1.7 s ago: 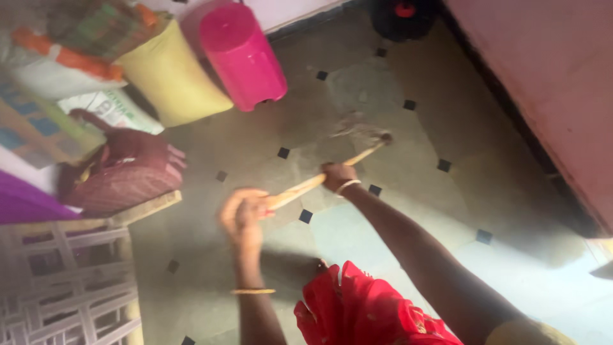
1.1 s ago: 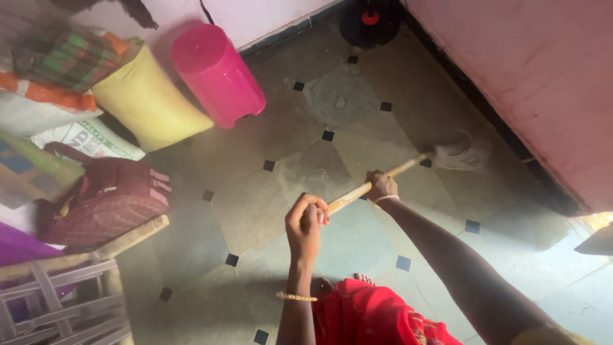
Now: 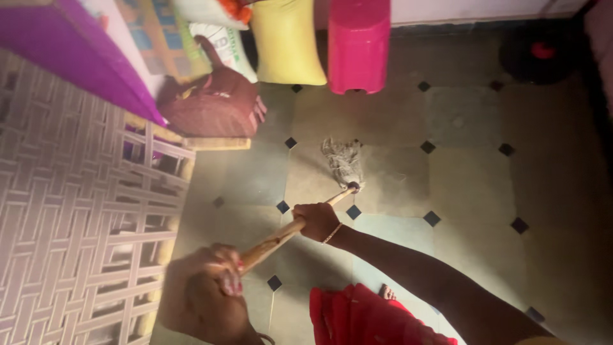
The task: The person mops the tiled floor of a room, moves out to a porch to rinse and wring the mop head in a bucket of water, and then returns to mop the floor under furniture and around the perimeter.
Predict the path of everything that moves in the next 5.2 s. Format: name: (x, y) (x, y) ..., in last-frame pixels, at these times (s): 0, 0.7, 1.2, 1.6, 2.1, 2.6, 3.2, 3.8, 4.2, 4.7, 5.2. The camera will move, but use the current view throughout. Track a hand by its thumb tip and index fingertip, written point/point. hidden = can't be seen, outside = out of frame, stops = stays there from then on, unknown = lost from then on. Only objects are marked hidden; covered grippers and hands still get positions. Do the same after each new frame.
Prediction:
string mop with wooden handle: (331, 202) (246, 190) (186, 227) (162, 261) (246, 265) (309, 313) outside outside outside outside outside
left hand: (198, 260)/(222, 276) (235, 273)/(240, 269) (177, 309)/(181, 307) outside outside outside outside outside outside outside outside
right hand: (298, 223)/(298, 221) (258, 212)/(260, 210) (210, 239)/(207, 236) (186, 282)/(188, 277) (242, 268)/(246, 263) (295, 289)/(301, 287) outside outside outside outside outside

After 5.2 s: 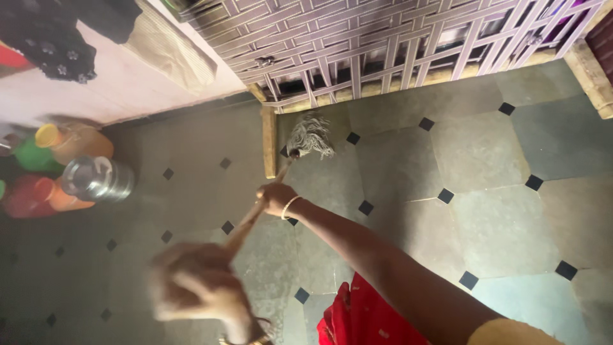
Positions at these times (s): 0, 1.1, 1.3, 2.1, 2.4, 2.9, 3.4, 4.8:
string mop with wooden handle: (276, 183) (430, 221) (386, 230) (330, 321) (414, 281) (486, 312) (366, 327) (564, 209)
left hand: (184, 255)/(203, 248) (335, 257)/(346, 267) (303, 315)/(319, 323) outside outside outside outside (511, 266)/(533, 274)
right hand: (262, 204)/(264, 202) (397, 215)/(400, 214) (361, 223)/(364, 222) (302, 308)/(301, 306) (377, 260)/(380, 256) (430, 277)/(433, 274) (330, 300)/(333, 298) (504, 211)/(512, 205)

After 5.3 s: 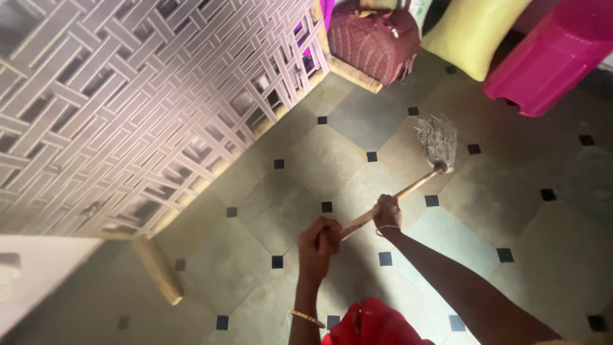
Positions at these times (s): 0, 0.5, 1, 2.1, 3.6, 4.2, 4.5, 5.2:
string mop with wooden handle: (399, 196) (363, 196) (496, 247) outside outside outside (395, 324) outside
left hand: (323, 229)/(337, 232) (312, 225)/(308, 206) (471, 279)/(474, 279) outside outside outside outside outside
right hand: (376, 203)/(379, 201) (330, 211)/(334, 204) (442, 234)/(449, 233) (558, 334)/(566, 327) outside (476, 344)/outside (351, 282)/(359, 272) (325, 326)/(330, 322)

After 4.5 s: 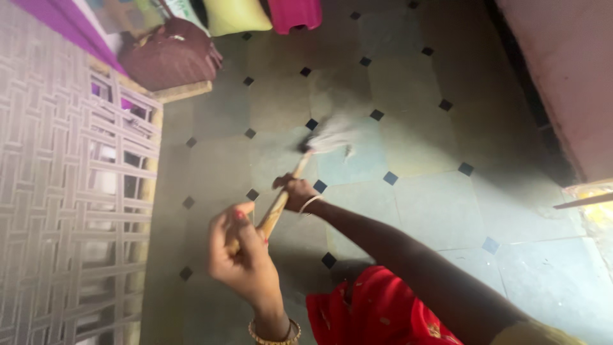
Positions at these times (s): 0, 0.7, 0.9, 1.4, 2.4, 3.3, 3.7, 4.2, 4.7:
string mop with wooden handle: (295, 175) (315, 223) (399, 220) (554, 265) outside (500, 333) outside outside outside
left hand: (244, 215)/(248, 208) (254, 343)/(255, 327) (350, 307)/(344, 295) (523, 295)/(535, 295) outside outside outside outside outside
right hand: (278, 199)/(276, 188) (290, 243)/(291, 237) (360, 229)/(361, 224) (493, 247)/(500, 250) outside (446, 300)/(449, 299) (500, 335)/(500, 332) outside (390, 339)/(391, 333)

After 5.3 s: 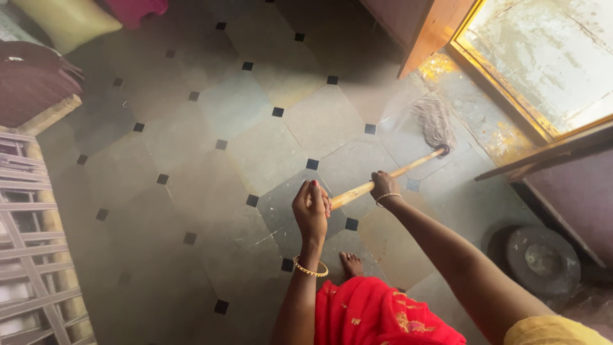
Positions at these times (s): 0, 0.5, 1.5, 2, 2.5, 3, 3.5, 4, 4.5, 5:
string mop with wooden handle: (394, 174) (274, 252) outside (306, 305) outside outside outside outside outside outside
left hand: (314, 182)/(322, 198) outside outside outside outside outside unknown
right hand: (371, 182)/(373, 183) (265, 250)/(267, 247) outside (297, 295)/(294, 291) outside outside outside outside outside outside

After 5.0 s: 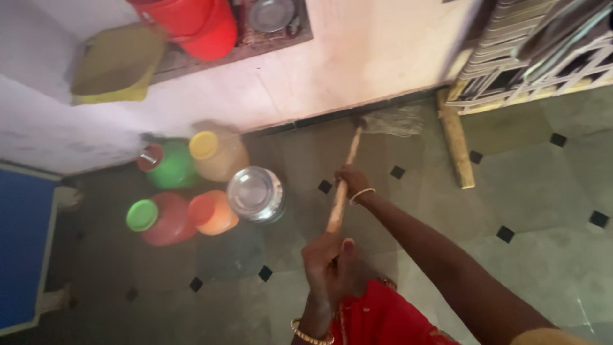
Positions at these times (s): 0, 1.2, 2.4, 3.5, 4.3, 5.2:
string mop with wooden handle: (350, 163) (302, 210) (362, 160) (363, 307) outside outside
left hand: (348, 239)/(344, 262) (171, 276)/(212, 282) (270, 175)/(275, 174) outside outside unknown
right hand: (341, 182)/(339, 180) (291, 223)/(291, 212) (338, 180)/(340, 175) (309, 293)/(309, 282) outside outside

